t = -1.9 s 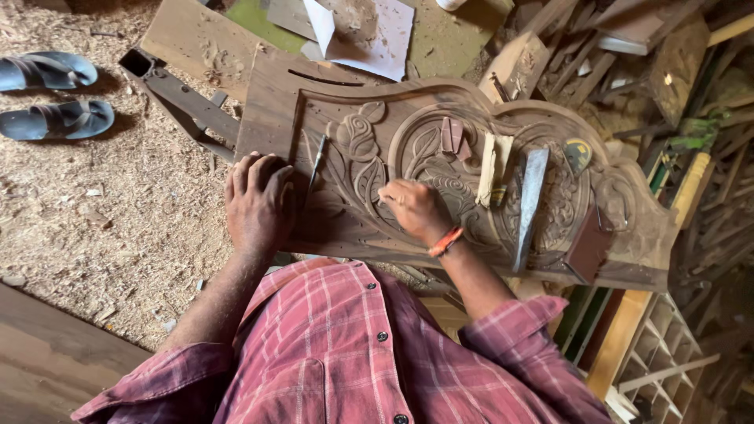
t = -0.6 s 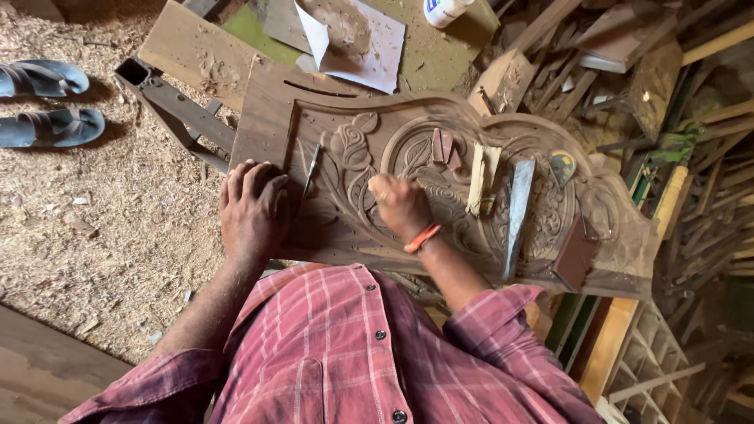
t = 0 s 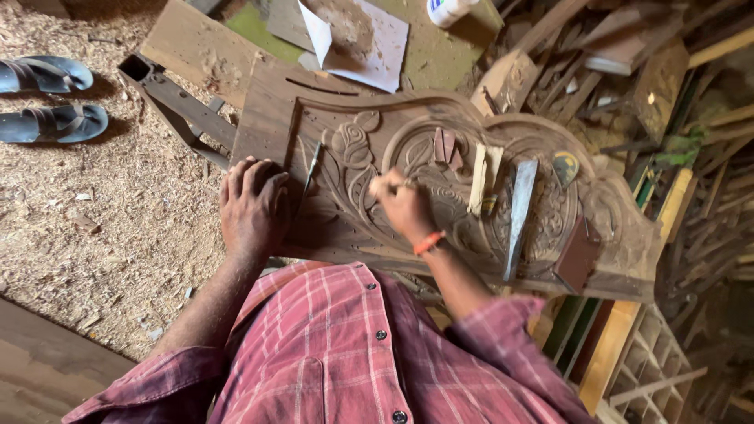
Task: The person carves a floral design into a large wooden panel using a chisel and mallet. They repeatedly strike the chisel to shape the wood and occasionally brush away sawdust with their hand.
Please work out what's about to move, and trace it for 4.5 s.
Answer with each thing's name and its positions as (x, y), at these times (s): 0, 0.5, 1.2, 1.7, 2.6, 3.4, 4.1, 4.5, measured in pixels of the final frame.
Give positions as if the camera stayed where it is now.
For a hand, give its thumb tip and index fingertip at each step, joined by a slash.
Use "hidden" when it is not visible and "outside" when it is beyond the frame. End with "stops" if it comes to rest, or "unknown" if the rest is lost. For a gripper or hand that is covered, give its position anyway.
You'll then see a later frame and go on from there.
small green and yellow abrasive disc fragment: hidden hidden hidden hidden (403, 186) (392, 191) (376, 186) (383, 164)
flat dark metal blade: hidden hidden hidden (366, 201) (453, 189) (462, 193) stops
left hand: (286, 195)/(283, 178) (285, 194)/(282, 176) (284, 195)/(279, 172) (282, 183)/(279, 166) (279, 181)/(278, 165) (296, 179)/(295, 160) (292, 176)/(291, 153) (288, 175)/(285, 152)
right hand: (373, 185)/(379, 187) (369, 185)/(369, 189) (368, 186)/(364, 181) (376, 177)/(375, 184) (456, 199)/(465, 191) (392, 190)/(396, 195) (377, 187)/(382, 195) (381, 163)/(386, 175)

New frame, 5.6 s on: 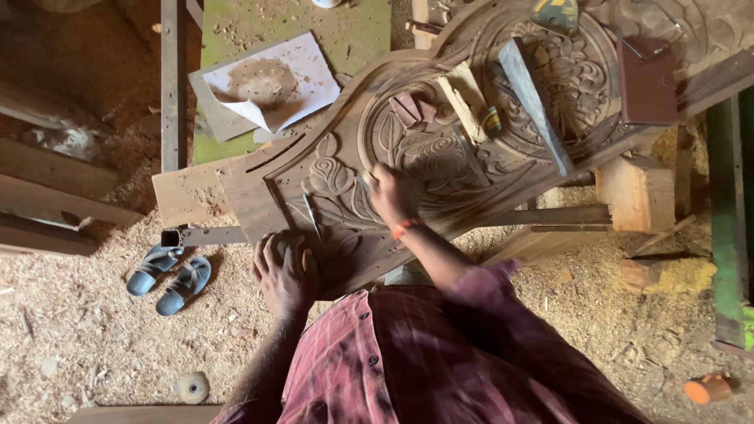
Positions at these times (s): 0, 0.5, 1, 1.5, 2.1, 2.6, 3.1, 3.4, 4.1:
thin metal carving chisel: (312, 218) (312, 218) (326, 187) (343, 181) (344, 181) (350, 189) (347, 182) stops
long dark wooden mallet stick: (534, 106) (534, 106) (541, 140) (511, 129) (412, 144) (379, 155) (373, 139) stops
small green and yellow abrasive disc fragment: (366, 180) (394, 172) stops
left hand: (309, 253)/(296, 237) (315, 238)/(306, 249) (351, 207)/(345, 204) (346, 202)/(339, 193) (346, 203)/(339, 196) (350, 199)/(340, 194) stops
right hand: (368, 175)/(376, 180) (452, 167)/(450, 151) (535, 177)/(561, 157) (512, 184)/(505, 168) (422, 186)/(414, 157) (402, 172)/(373, 127) (391, 168)/(367, 119) stops

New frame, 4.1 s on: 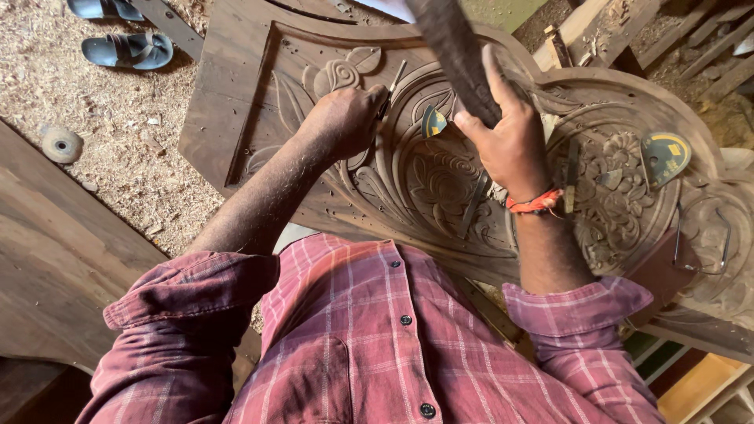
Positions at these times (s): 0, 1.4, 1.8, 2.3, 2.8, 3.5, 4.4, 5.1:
thin metal carving chisel: (391, 91) (394, 98) (395, 96) (397, 103) (395, 100) (397, 102) stops
long dark wooden mallet stick: (462, 71) (454, 95) (461, 87) (454, 97) (475, 80) (473, 86) (482, 85) (470, 98)
left hand: (379, 117)/(373, 104) (383, 119)/(378, 103) (381, 125)/(378, 104) (383, 126)/(382, 106) (382, 127)/(382, 106) (380, 127)/(385, 107) (378, 121)/(387, 111) (382, 131)/(385, 117)
right hand: (458, 118)/(488, 49) (456, 137)/(473, 66) (462, 135)/(487, 63) (458, 138)/(484, 67) (468, 137)/(498, 73) (467, 140)/(501, 75) (466, 144)/(504, 82) (463, 147)/(506, 84)

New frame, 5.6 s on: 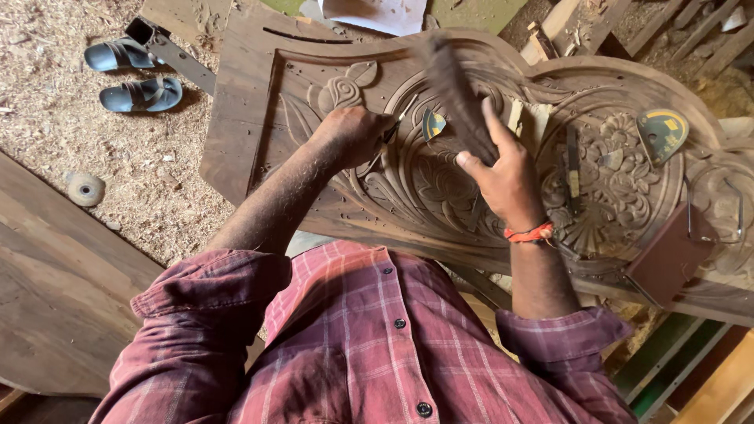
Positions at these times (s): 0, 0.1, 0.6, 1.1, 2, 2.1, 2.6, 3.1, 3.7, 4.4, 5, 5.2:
thin metal carving chisel: (398, 120) (399, 122) (399, 127) (401, 128) (401, 132) (403, 133) (402, 134) (401, 136) (401, 139) (397, 140) stops
long dark wooden mallet stick: (463, 108) (477, 104) (461, 121) (463, 123) (487, 126) (460, 142) (494, 130) (466, 142) (459, 149) (475, 154) (466, 161) (453, 169)
left hand: (383, 138)/(386, 131) (383, 139)/(386, 132) (384, 143)/(385, 134) (386, 142)/(385, 134) (389, 142)/(385, 138) (389, 147)/(385, 139) (385, 147)/(385, 141) (385, 149)/(387, 138) (387, 148)/(387, 143) (384, 153)/(392, 143) stops
right hand: (459, 158)/(486, 98) (464, 155)/(496, 94) (461, 165)/(487, 109) (465, 162)/(499, 109) (466, 171)/(503, 123) (458, 183)/(482, 126) (466, 173)/(501, 132) (455, 182)/(487, 136) (448, 192)/(481, 152) (449, 194)/(486, 161) (441, 203)/(478, 170) (435, 209)/(474, 171)

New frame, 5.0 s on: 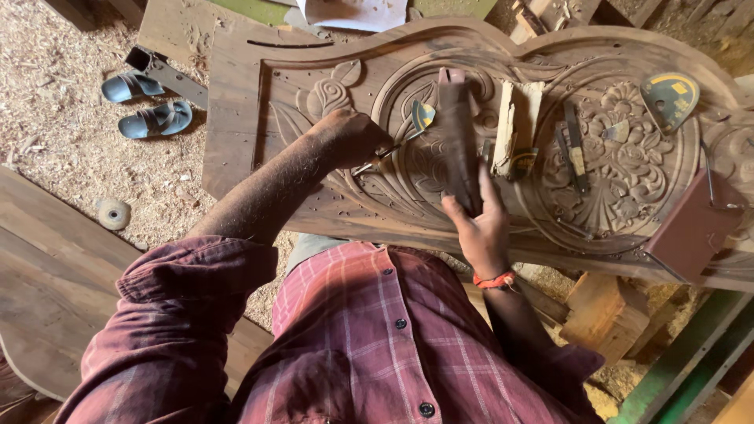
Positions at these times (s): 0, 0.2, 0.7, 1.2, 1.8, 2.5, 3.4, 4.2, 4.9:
thin metal carving chisel: (396, 147) (396, 149) (398, 148) (398, 153) (283, 126) (278, 133) (269, 107) stops
long dark wooden mallet stick: (461, 154) (449, 164) (477, 156) (463, 167) (538, 182) (561, 194) (551, 152) stops
small green and yellow abrasive disc fragment: (422, 114) (422, 114) (422, 114) (422, 114) (422, 114) (422, 114) (414, 99) (371, 126) (374, 131)
left hand: (381, 161)/(388, 150) (381, 159)/(387, 151) (378, 162)/(386, 151) (375, 162)/(378, 157) (284, 143)/(280, 140) (287, 158)/(272, 143) (258, 133)/(249, 115) (260, 130)/(254, 107) (262, 129)/(255, 111)
right hand: (442, 200)/(477, 162) (436, 207)/(471, 163) (441, 202)/(478, 167) (435, 214)/(473, 174) (509, 201)/(526, 185) (544, 206)/(559, 206) (410, 108)/(428, 110) (374, 137)/(380, 144) (380, 140)/(380, 140)

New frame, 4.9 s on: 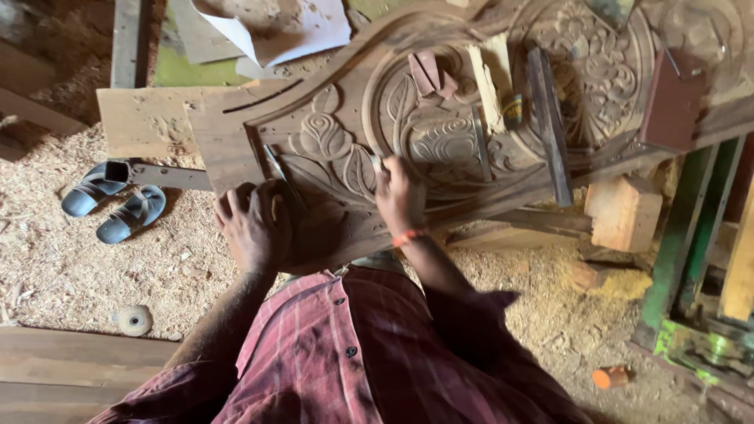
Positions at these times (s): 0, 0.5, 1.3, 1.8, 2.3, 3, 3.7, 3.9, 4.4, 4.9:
small green and yellow abrasive disc fragment: (378, 164) (366, 145) (372, 156) (377, 153) (360, 150) (355, 169) (378, 187) (377, 167) (361, 146) (362, 149)
right hand: (383, 167)/(383, 167) (373, 155)/(375, 156) (373, 150)/(377, 155) (373, 153)/(382, 161) (358, 146)/(369, 151) (354, 169)/(358, 172) (374, 182)/(384, 183) (374, 170)/(379, 171) (362, 145)/(367, 141) (363, 146)/(366, 147)

